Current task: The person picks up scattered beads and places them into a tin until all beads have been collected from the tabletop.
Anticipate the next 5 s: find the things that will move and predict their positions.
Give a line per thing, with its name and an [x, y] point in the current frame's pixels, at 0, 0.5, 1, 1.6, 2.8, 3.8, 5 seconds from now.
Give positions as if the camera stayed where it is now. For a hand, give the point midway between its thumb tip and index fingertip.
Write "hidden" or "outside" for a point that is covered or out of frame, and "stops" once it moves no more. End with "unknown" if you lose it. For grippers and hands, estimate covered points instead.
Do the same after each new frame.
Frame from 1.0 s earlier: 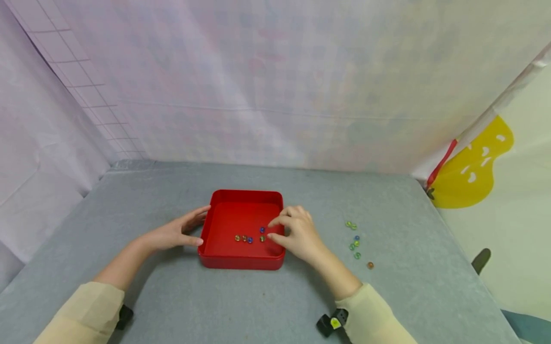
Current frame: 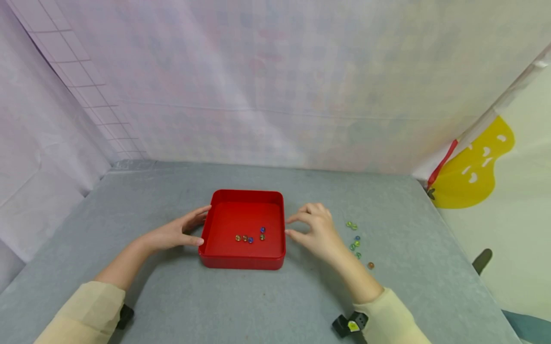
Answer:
right hand: [293, 226] [304, 225] [312, 225] [321, 220] [341, 212] [356, 211] [361, 217]

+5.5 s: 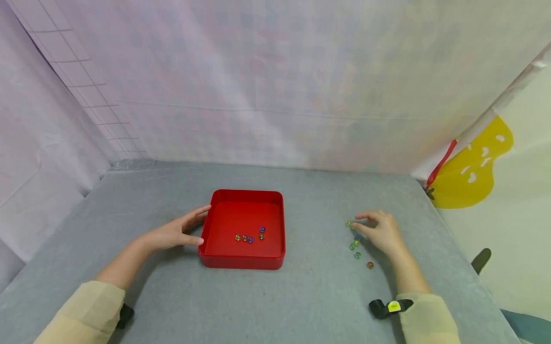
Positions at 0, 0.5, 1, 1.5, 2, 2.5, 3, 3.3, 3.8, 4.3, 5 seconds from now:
yellow-green glass bead: [353, 227] [353, 227] [354, 226] [354, 225] [354, 222] [351, 218] [342, 212] [334, 213] [320, 215] [303, 220] [281, 233]
right hand: [360, 220] [360, 224] [360, 225] [360, 224] [359, 221] [356, 217] [347, 212] [340, 212] [326, 216] [310, 220] [288, 233]

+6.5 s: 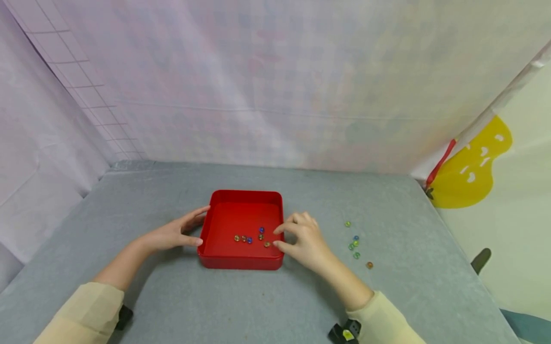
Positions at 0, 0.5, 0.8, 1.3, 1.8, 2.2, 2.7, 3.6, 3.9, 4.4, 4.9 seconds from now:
right hand: [282, 237] [287, 235] [290, 232] [299, 230] [310, 226] [319, 224] [334, 216] [354, 208] [356, 209] [358, 212] [358, 217]

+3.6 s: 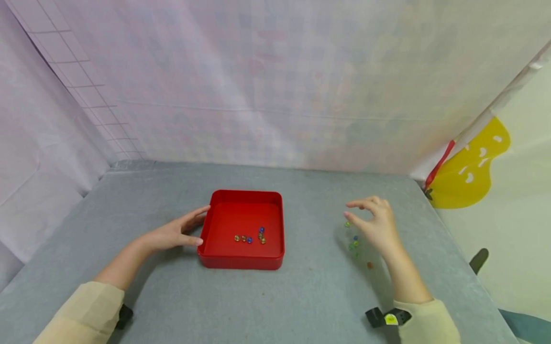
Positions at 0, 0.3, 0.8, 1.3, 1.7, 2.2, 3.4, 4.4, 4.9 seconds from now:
yellow-green glass bead: [347, 225] [347, 225] [347, 225] [347, 225] [347, 225] [347, 224] [345, 224] [340, 220] [334, 219]
right hand: [353, 209] [355, 209] [357, 212] [357, 217] [356, 220] [354, 223] [352, 222] [346, 219] [340, 218]

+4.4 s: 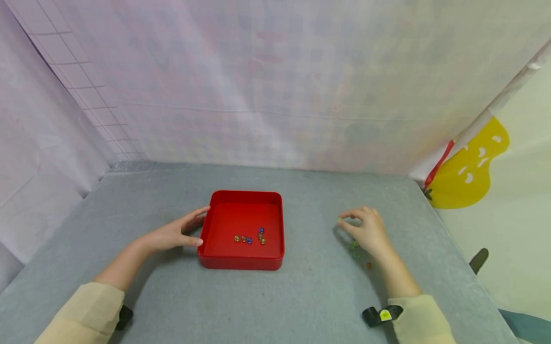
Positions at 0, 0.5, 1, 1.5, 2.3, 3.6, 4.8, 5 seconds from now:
yellow-green glass bead: [340, 221] [334, 219] [326, 219] [315, 223] [295, 228] [271, 228] [268, 243] [268, 243]
right hand: [346, 219] [340, 218] [332, 219] [322, 223] [301, 229] [278, 230] stops

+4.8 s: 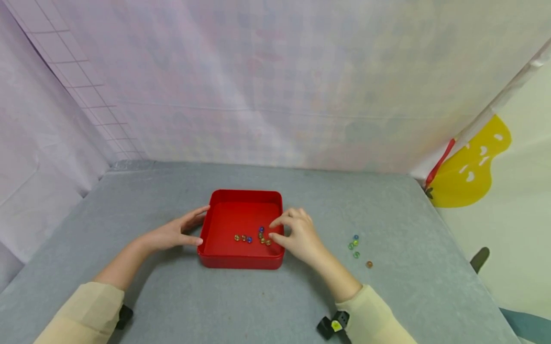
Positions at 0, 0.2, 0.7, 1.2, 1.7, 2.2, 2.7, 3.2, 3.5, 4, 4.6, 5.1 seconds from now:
right hand: [278, 230] [278, 230] [280, 230] [284, 231] [292, 233] [300, 234] [310, 234] [322, 234] [330, 235] [343, 235] [355, 240] [362, 242]

